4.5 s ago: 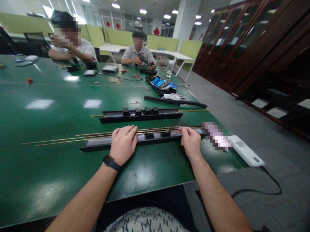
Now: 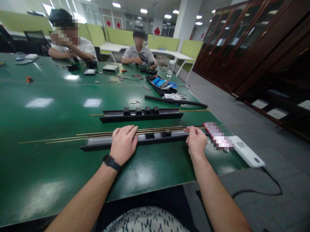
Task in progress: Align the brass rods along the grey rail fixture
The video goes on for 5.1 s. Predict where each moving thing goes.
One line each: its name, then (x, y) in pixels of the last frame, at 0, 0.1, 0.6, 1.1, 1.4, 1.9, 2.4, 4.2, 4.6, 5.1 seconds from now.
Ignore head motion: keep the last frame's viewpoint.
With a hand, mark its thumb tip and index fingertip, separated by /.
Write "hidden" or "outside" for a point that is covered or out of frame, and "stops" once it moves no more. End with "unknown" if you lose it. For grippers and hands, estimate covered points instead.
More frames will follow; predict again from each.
long thin brass rod: (146, 132) (146, 132) (142, 133) (138, 133) (140, 133) (147, 132) (145, 132) hidden (146, 132) (145, 132)
right hand: (191, 126)/(187, 127) (191, 127)/(187, 128) (186, 127)/(183, 128) (180, 127)/(177, 129) (183, 126)/(180, 129) (192, 126)/(188, 127) (190, 127)/(186, 128) unknown

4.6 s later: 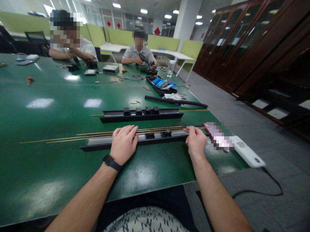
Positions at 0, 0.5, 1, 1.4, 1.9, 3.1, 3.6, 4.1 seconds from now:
long thin brass rod: (146, 132) (145, 132) (140, 133) (137, 133) (139, 133) hidden (147, 132) hidden
right hand: (191, 126)/(186, 127) (189, 126)/(186, 128) (183, 127)/(179, 129) stops

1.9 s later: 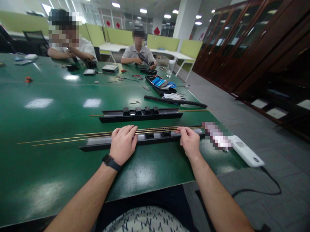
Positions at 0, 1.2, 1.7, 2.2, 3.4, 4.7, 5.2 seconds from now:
long thin brass rod: (138, 133) hidden (147, 132) hidden (138, 133) (140, 133) (135, 133)

